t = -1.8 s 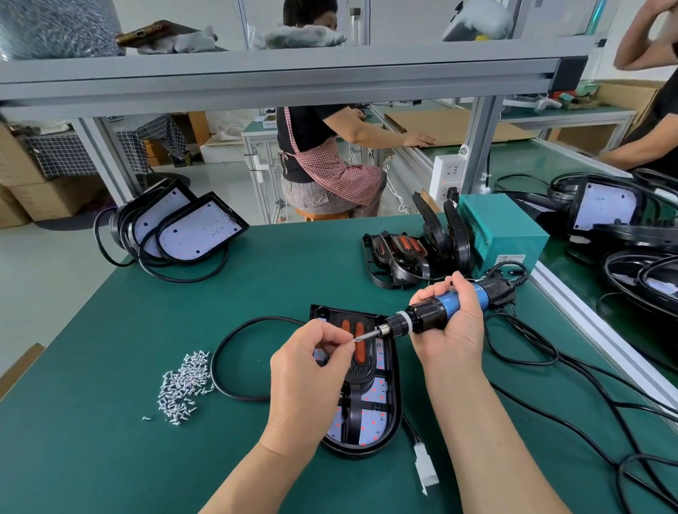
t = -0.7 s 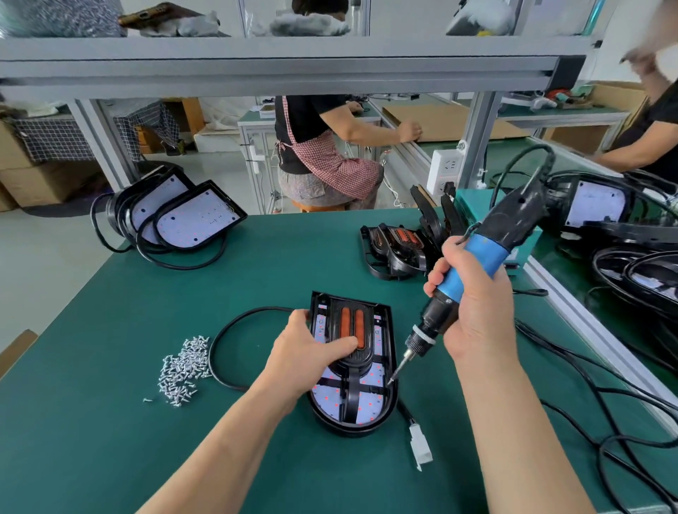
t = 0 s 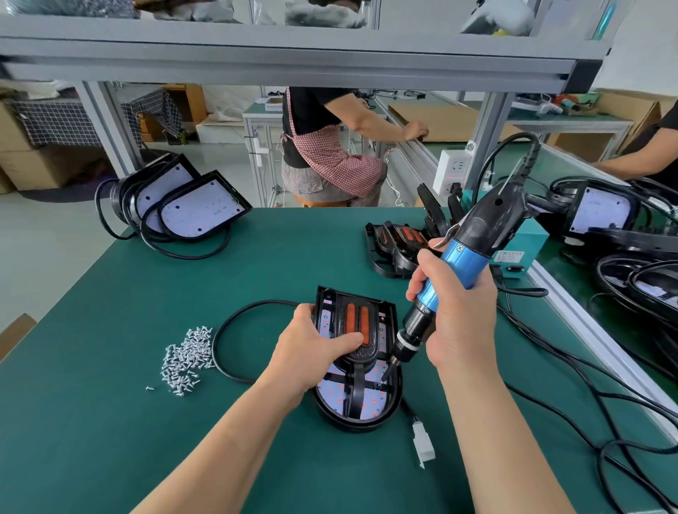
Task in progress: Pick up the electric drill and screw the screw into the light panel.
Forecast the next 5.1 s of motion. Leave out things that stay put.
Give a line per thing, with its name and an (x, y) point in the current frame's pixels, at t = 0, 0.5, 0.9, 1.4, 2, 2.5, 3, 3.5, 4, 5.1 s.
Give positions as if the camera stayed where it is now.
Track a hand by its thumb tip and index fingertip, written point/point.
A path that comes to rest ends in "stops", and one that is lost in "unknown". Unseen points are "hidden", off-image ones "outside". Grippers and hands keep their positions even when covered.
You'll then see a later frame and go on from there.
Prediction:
blue and black electric screwdriver: (461, 264) (455, 263) (439, 261) (452, 265) (433, 289) (432, 289) (432, 290) (433, 290) (445, 288) (440, 290)
left hand: (365, 337)/(330, 316) (364, 336)/(332, 315) (365, 335)/(331, 312) (364, 335)/(332, 318) (360, 327)/(333, 318) (209, 353)/(210, 356) (193, 376)/(195, 376) (306, 326)/(309, 325) (347, 328)/(347, 323) (349, 324)/(352, 332)
right hand: (419, 254)/(435, 251) (410, 255)/(429, 255) (394, 263)/(411, 260) (409, 267)/(415, 249) (429, 255)/(425, 258) (426, 254)/(420, 256) (426, 255)/(422, 259) (432, 253)/(427, 258) (447, 252)/(444, 259) (436, 257)/(437, 267)

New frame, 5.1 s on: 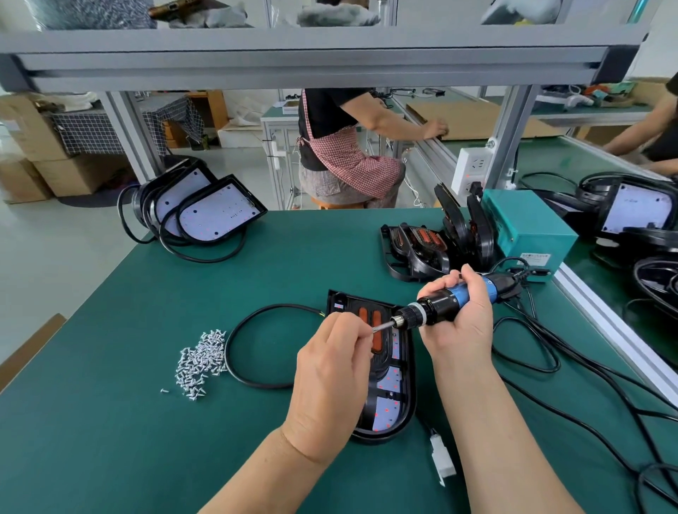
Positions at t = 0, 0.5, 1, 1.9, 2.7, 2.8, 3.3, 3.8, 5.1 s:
blue and black electric screwdriver: (459, 296) (473, 285) (423, 245) (401, 247) (394, 254) (383, 258) (453, 252) (472, 285) (452, 289)
light panel with black and orange lampshade: (375, 366) (375, 366) (371, 367) (367, 366) (366, 371) (366, 370) (371, 367) (394, 364) (391, 366)
small silver screw: (371, 331) (370, 344) (340, 378) (333, 379) hidden hidden hidden hidden hidden
left hand: (361, 331)/(364, 339) (331, 310)/(312, 298) (366, 333)/(350, 321) (359, 329)/(350, 327) (352, 331)/(345, 335) (351, 333)/(347, 333) (363, 331)/(354, 326) (367, 308)/(358, 338) (285, 327)/(283, 326)
right hand: (453, 261)/(455, 272) (465, 246)/(466, 254) (380, 236)/(392, 237) (356, 245)/(370, 239) (346, 266)/(360, 263) (337, 269)/(345, 258) (408, 256)/(409, 230) (493, 248)/(463, 248) (465, 249)/(441, 250)

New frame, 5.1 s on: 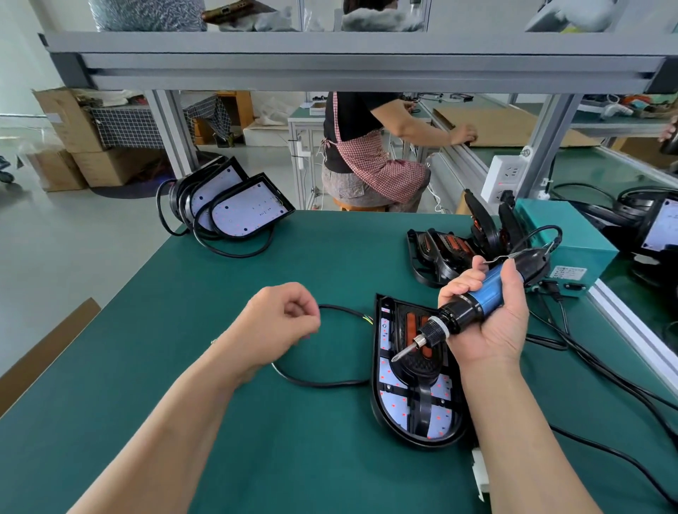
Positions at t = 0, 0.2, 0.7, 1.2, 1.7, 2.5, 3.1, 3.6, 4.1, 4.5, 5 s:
blue and black electric screwdriver: (485, 298) (495, 297) (513, 299) (511, 300) (500, 303) (532, 249) (488, 214) (460, 207) (448, 209) (466, 215) (554, 228)
small silver screw: hidden (375, 325) (405, 324) (405, 325) (405, 323) (402, 312) (393, 309) (390, 310) hidden hidden hidden
left hand: (315, 325)/(314, 323) (365, 329)/(367, 322) (398, 333)/(404, 324) (400, 333)/(398, 328) (389, 328)/(398, 333) (417, 338)/(394, 315) (416, 339)/(397, 310) (417, 336)/(390, 305) (411, 339)/(401, 317) (418, 339)/(403, 317) (418, 335)/(392, 315)
right hand: (502, 258)/(475, 258) (512, 260)/(487, 260) (530, 262)/(508, 265) (525, 261)/(506, 269) (502, 268)/(496, 284) (525, 215)/(525, 225) (460, 195)/(469, 203) (426, 196)/(438, 198) (410, 211)/(424, 216) (429, 208)/(437, 200) (516, 206)/(527, 214)

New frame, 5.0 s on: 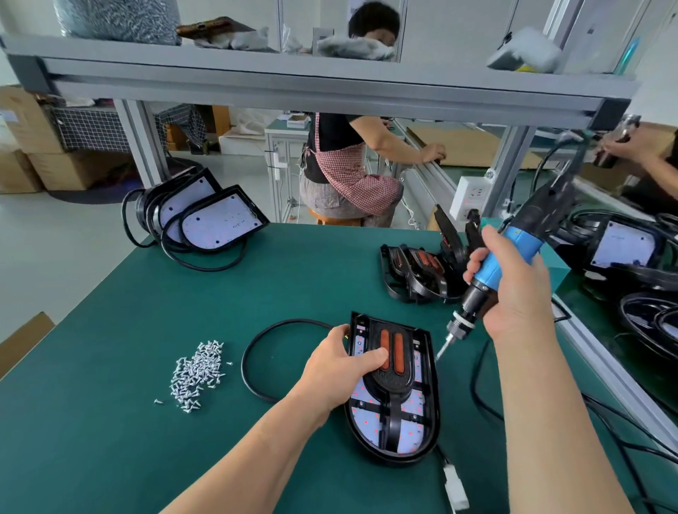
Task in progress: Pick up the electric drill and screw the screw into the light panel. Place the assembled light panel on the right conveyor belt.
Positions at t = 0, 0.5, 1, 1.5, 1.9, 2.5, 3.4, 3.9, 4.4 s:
blue and black electric screwdriver: (512, 250) (513, 328) (499, 327) (511, 347) stops
light panel with black and orange lampshade: (392, 386) (391, 387) (385, 387) (380, 388) (374, 385) (365, 373) (372, 380) (376, 368) (365, 371)
left hand: (389, 351)/(364, 330) (386, 353)/(369, 334) (370, 351)/(366, 330) (365, 350)/(362, 328) (360, 347)/(354, 322) (346, 338)/(347, 323) (356, 337)/(366, 329) (347, 323)/(324, 363) (344, 335)/(351, 348)
right hand: (479, 228)/(489, 236) (485, 316)/(502, 324) (464, 329)/(514, 328) (444, 348)/(472, 324) (419, 395)/(419, 390) (418, 418)/(397, 400) (388, 383)/(361, 349) (383, 381)/(381, 344) (371, 362)/(361, 341)

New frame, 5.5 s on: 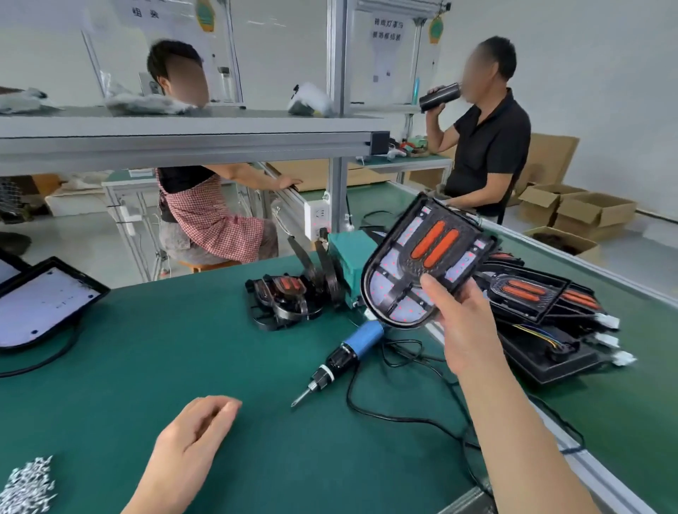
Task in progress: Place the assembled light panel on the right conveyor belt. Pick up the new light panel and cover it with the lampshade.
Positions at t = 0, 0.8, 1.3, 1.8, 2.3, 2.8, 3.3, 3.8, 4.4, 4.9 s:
light panel with black and orange lampshade: (428, 261) (445, 257) (445, 253) (439, 254) (411, 256) stops
stack of white light panels with cables: (8, 271) (8, 271) (8, 271) (8, 271) (8, 271) (8, 271) (8, 271) (8, 271) outside outside
left hand: (237, 407)/(247, 406) (239, 417)/(248, 413) (238, 416)/(247, 411) (236, 413)/(244, 419) (239, 410)/(245, 416) (229, 401)/(235, 406) (49, 335)/(25, 338) outside (18, 298)/outside outside/(2, 258)
right hand: (422, 279)/(426, 263) (434, 267)/(450, 276) (430, 267)/(450, 273) (403, 271)/(429, 262) (261, 319)/(261, 299) (250, 335)/(254, 323) (241, 343)/(246, 337) (234, 350)/(239, 331) (246, 378)/(241, 348) (242, 375)/(238, 346)

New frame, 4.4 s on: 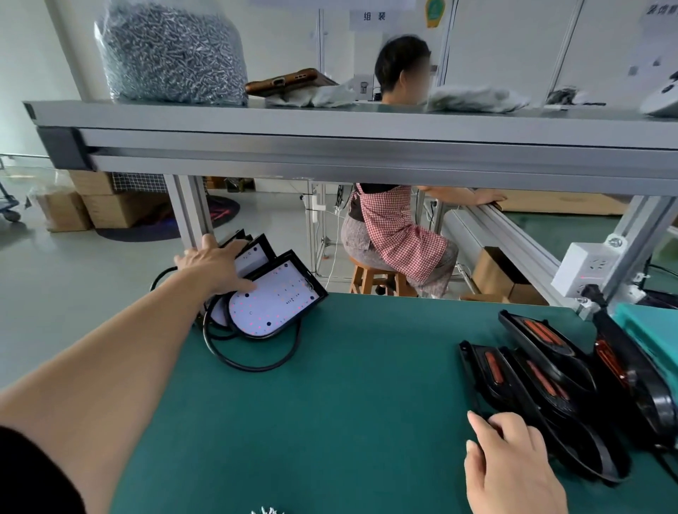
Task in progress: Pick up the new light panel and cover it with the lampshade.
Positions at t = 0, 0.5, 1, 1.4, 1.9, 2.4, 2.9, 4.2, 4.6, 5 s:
white light panel with black rim and cable: (275, 297) (277, 300) (302, 316) (316, 361) (329, 381) (358, 381) (469, 513) outside outside outside
stack of white light panels with cables: (239, 265) (244, 268) (270, 292) (293, 315) (285, 354) stops
black lampshade with orange strips: (490, 377) (490, 377) (490, 377) (490, 377) (502, 372) (539, 374) (559, 387) (468, 484) (466, 479) (463, 491)
left hand: (257, 286)/(244, 241) (246, 292)/(253, 245) (264, 317)/(277, 276) (278, 341)/(296, 295) (292, 352)/(291, 339) (317, 337)/(303, 342) outside outside (452, 501)/(425, 476) outside/(423, 480)
right hand: (469, 484)/(469, 437) (465, 477)/(464, 433) (466, 438)/(470, 404) (480, 439)/(473, 399) (526, 425)/(513, 401) (588, 416)/(600, 398) (607, 501)/(606, 493) outside outside outside

